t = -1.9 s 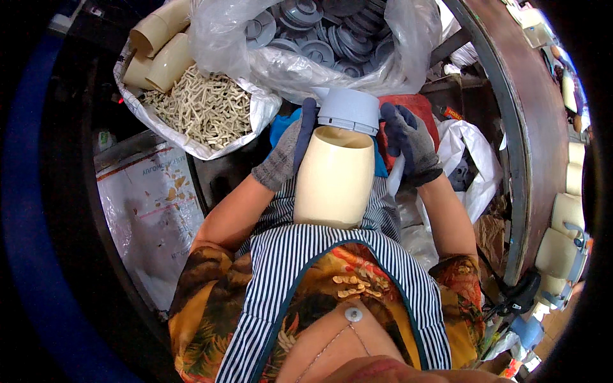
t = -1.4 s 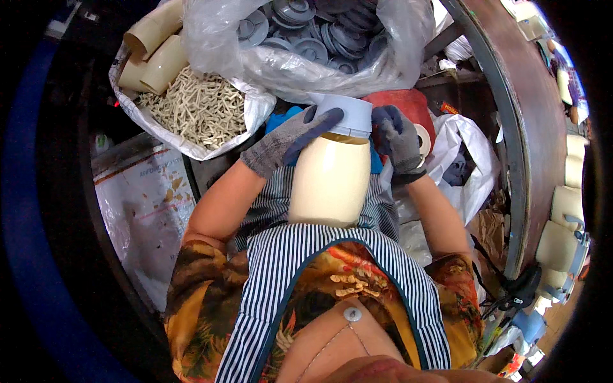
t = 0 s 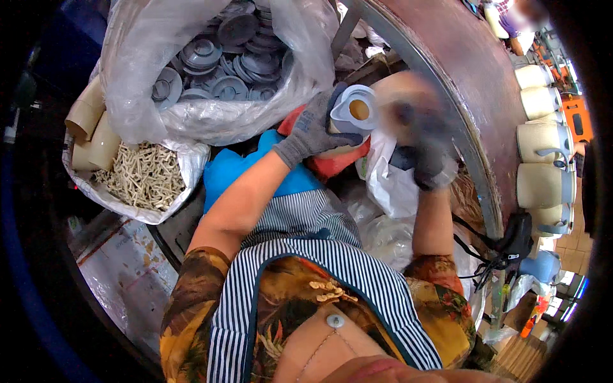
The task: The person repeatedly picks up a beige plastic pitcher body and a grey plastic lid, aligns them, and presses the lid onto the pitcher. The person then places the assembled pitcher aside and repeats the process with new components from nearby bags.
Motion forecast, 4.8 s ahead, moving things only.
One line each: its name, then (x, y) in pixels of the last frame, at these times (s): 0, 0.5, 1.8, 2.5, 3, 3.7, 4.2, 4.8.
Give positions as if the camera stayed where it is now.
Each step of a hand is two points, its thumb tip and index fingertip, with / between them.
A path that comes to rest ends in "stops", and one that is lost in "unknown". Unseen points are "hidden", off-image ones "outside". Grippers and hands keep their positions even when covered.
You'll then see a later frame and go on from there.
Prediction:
beige pitcher body: (337, 124) (330, 130) (157, 199) (229, 203) (234, 191) (320, 190) (478, 158) hidden
grey pitcher lid with handle: (355, 110) (372, 116) (124, 249) (156, 239) (158, 231) (338, 174) (553, 204) hidden
cream ring-shaped disc: (402, 103) (423, 80) (345, 133) stops
grey round pitcher base: hidden hidden (178, 93) (300, 183) (307, 172) hidden hidden hidden
left hand: (358, 144)/(344, 87) (364, 86)/(363, 49) (118, 241)/(116, 234) (142, 196)/(163, 188) (151, 228)/(153, 202) (351, 153)/(366, 124) (234, 151)/(229, 119) (235, 174)/(235, 154)
right hand: (416, 103)/(424, 82) (452, 81)/(442, 65) (181, 99)/(179, 80) (291, 207)/(284, 157) (282, 182)/(275, 155) (331, 178)/(347, 148) (481, 161)/(492, 160) (420, 220)/(417, 213)

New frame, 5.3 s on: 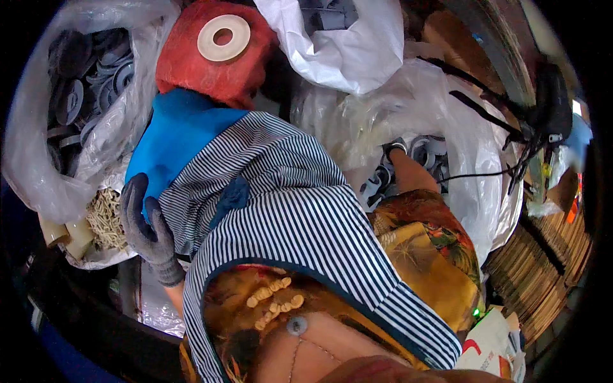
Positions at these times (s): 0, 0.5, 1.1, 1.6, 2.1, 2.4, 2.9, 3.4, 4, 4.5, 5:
grey pitcher lid with handle: hidden hidden (194, 152) (158, 132) outside (219, 17) stops
left hand: (148, 203)/(139, 182) (166, 187)/(154, 164) (183, 217)/(123, 172) (139, 235)/(104, 214) (165, 206)/(151, 203) (163, 205)/(149, 200) (58, 189)/(60, 190) (114, 220)/(93, 207) (77, 202)/(58, 193) (103, 190)/(86, 168) (89, 196)/(72, 184)
right hand: (385, 146)/(387, 143) (407, 142)/(399, 137) (340, 185)/(287, 99) (187, 117)/(179, 94) (264, 3)/outside (118, 177)/(111, 162) (109, 161)/(115, 148) (91, 159)/(99, 157) (90, 170)/(98, 166) (93, 173)/(102, 171) (93, 176)/(103, 168)

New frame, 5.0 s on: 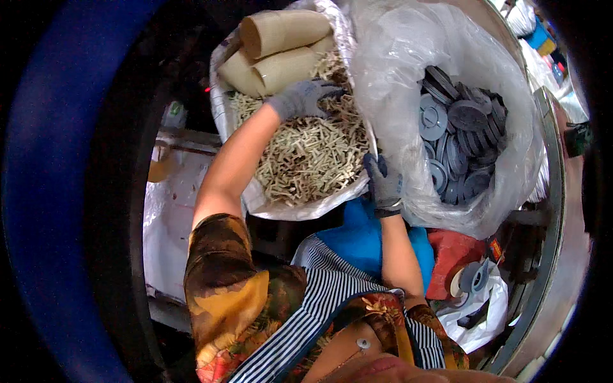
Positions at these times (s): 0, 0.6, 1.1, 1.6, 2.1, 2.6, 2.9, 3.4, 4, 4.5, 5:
grey pitcher lid with handle: (474, 277) (474, 277) (474, 277) (474, 277) (474, 277) (474, 277) (474, 277) (491, 267) (413, 240) (410, 236) (406, 243)
beige pitcher body: (159, 168) (201, 183) (224, 191) (190, 335) (350, 352) (328, 326) (382, 359) (377, 343) (375, 322) (378, 321) (382, 330)
small beige plastic sprue: hidden hidden hidden (251, 268) (362, 292) hidden hidden hidden hidden hidden hidden
left hand: (323, 120)/(336, 94) (255, 118)/(256, 104) (207, 181)/(204, 186) (249, 300)/(229, 282) (344, 326)/(356, 314) (259, 164)/(285, 170) (339, 232)/(348, 200) (405, 241)/(410, 266) (381, 208)/(409, 222) (383, 206)/(409, 219) (405, 253)/(412, 230)
right hand: (367, 157)/(366, 161) (375, 168)/(386, 159) (434, 235)/(441, 216) (298, 308)/(309, 246) (347, 326)/(385, 288) (339, 317)/(378, 270) (350, 308)/(399, 276) (487, 288)/(492, 283) (447, 250)/(439, 241) (442, 241)/(435, 231) (437, 241)/(432, 230)

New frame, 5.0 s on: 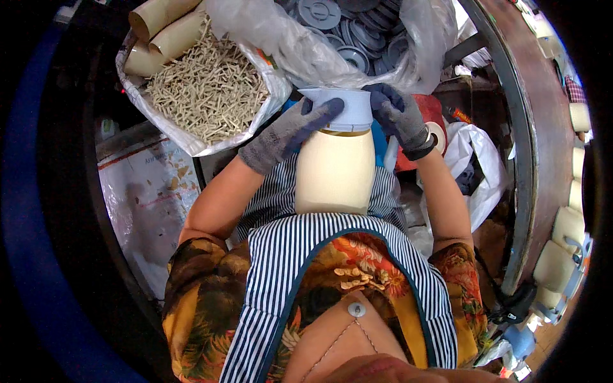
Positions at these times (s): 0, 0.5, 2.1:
cream ring-shaped disc: (435, 137) (435, 137) (479, 94)
grey pitcher lid with handle: (342, 109) (342, 114) (449, 120)
beige pitcher body: (334, 173) (336, 174) (421, 139)
left hand: (337, 110)/(341, 95) (341, 121)/(334, 102) (433, 138)/(444, 90)
right hand: (374, 96)/(366, 91) (372, 109)/(368, 95) (502, 88)/(508, 75)

